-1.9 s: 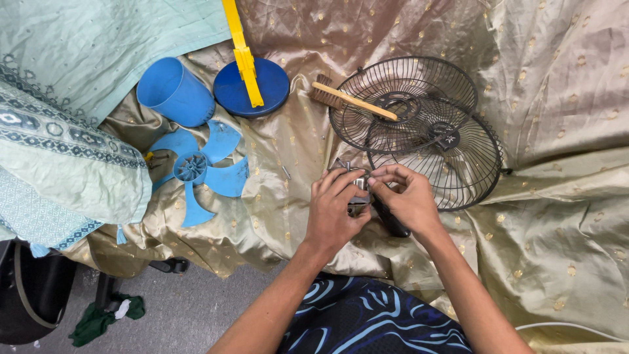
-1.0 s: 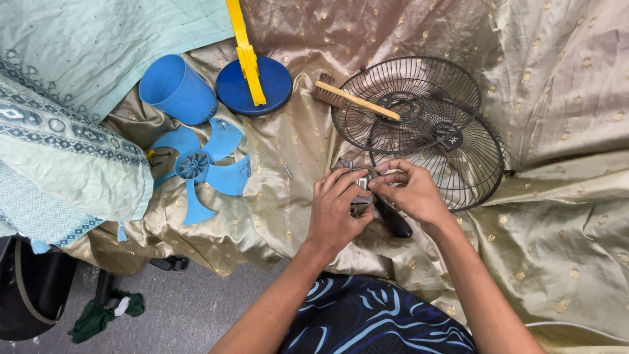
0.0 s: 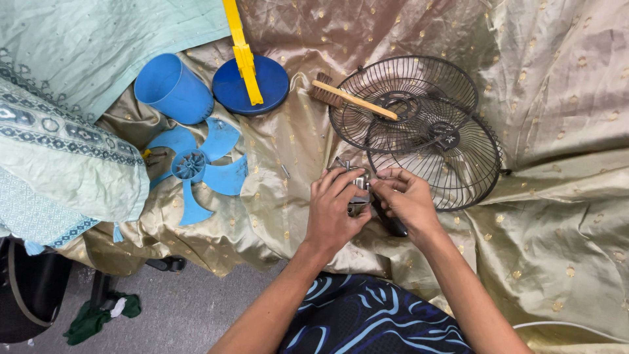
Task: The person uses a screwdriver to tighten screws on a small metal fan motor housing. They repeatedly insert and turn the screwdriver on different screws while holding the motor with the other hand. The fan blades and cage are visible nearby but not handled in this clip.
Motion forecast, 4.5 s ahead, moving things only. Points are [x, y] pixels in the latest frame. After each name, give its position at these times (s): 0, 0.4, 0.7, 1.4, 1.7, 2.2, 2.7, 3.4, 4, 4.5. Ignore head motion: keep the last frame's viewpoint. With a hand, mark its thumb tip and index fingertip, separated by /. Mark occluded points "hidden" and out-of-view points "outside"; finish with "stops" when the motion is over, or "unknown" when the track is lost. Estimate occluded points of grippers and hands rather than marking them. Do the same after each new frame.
right hand: [373, 182]/[376, 178] [369, 184]/[376, 181] [366, 185]/[373, 175] [367, 185]/[371, 166] [370, 185]/[374, 176] [366, 185]/[370, 182] [355, 209]/[367, 179] [373, 187]/[375, 185] [374, 190]/[379, 186] [374, 191]/[372, 191]

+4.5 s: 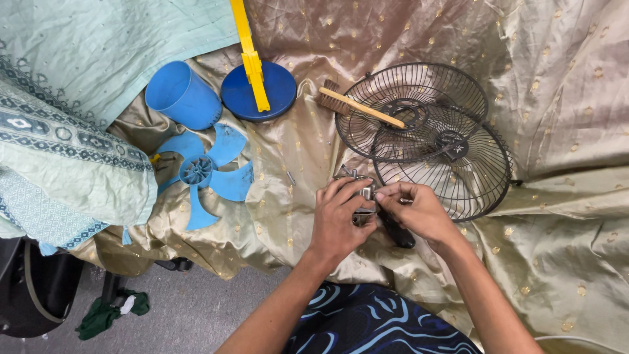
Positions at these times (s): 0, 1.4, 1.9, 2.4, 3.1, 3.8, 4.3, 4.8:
right hand: [378, 199]/[376, 199] [379, 198]/[376, 200] [378, 201]/[385, 189] [380, 200]/[383, 192] [383, 199]/[385, 194] [378, 199]/[383, 185] [382, 201]/[385, 195] [377, 199]/[378, 193]

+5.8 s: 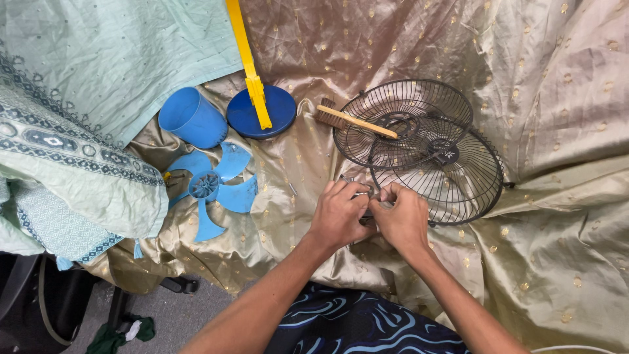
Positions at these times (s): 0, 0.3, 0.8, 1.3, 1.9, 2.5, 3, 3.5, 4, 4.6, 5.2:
left hand: [370, 225]/[362, 210] [368, 224]/[356, 216] [370, 224]/[359, 216] [367, 222]/[359, 215] [367, 225]/[354, 221] stops
right hand: [374, 201]/[384, 203] [373, 200]/[384, 201] [370, 200]/[379, 194] [371, 199]/[376, 192] [375, 205]/[375, 193] [372, 203]/[376, 195] [372, 203]/[374, 195] [373, 200]/[370, 198] [373, 203]/[378, 197] [377, 203]/[377, 197] [377, 202]/[384, 180]

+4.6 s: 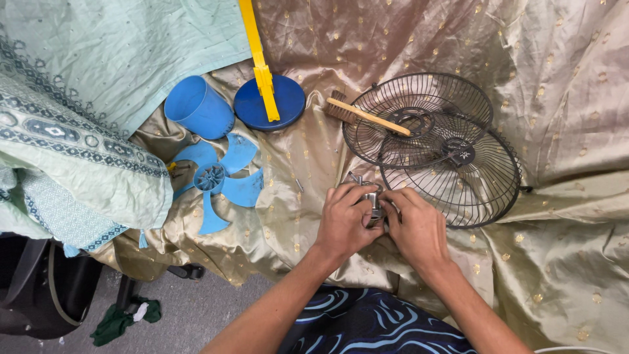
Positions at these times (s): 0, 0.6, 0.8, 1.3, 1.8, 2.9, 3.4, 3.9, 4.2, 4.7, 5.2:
right hand: [385, 203]/[385, 197] [384, 203]/[393, 180] [383, 202]/[386, 190] [378, 205]/[383, 198] [380, 205]/[381, 196] [378, 209]/[380, 196] [381, 203]/[385, 193] [374, 229]/[397, 189] [368, 231]/[397, 190] [369, 229]/[383, 184] [374, 230]/[380, 186]

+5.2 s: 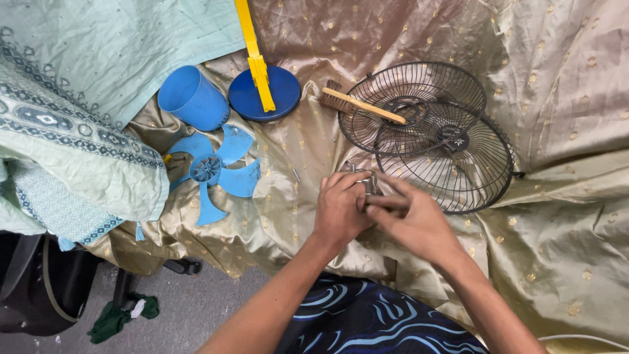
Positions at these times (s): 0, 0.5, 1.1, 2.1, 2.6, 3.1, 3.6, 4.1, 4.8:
small metal fan motor: [365, 187] [366, 191] [367, 190] [367, 187] [350, 178] [356, 176] stops
black-handled screwdriver: [393, 217] [393, 217] hidden hidden [383, 199] [411, 205] [408, 215] stops
left hand: [368, 213]/[357, 208] [377, 204]/[365, 180] [382, 207]/[363, 178] [381, 202]/[367, 170] [363, 194]/[354, 156] [365, 193]/[357, 158] [367, 190]/[358, 156] stops
right hand: [372, 217]/[378, 174] [389, 184]/[401, 151] [364, 220]/[382, 162] [382, 201]/[384, 177] [388, 229]/[404, 205] [424, 218]/[424, 234] [414, 225]/[422, 238] [408, 223]/[417, 233] [411, 224]/[418, 234]

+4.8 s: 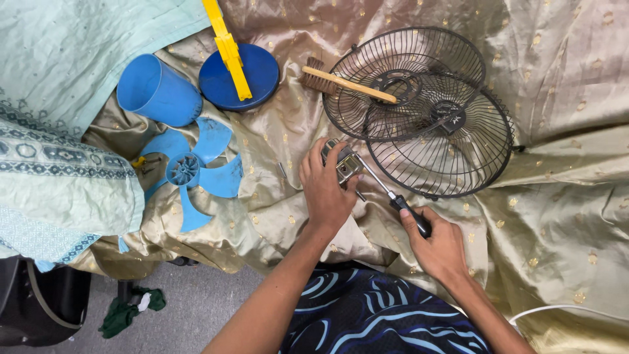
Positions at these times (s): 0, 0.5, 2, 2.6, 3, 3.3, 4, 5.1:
black-handled screwdriver: [397, 202] [398, 203] [397, 200] [398, 201] [404, 193] [407, 197] [407, 176] [394, 191]
right hand: [404, 213]/[412, 220] [404, 215]/[410, 220] [396, 210]/[405, 198] [392, 226]/[405, 210] [409, 200]/[417, 191] [408, 217]/[410, 199] [418, 174]/[424, 198] [413, 181]/[394, 202]

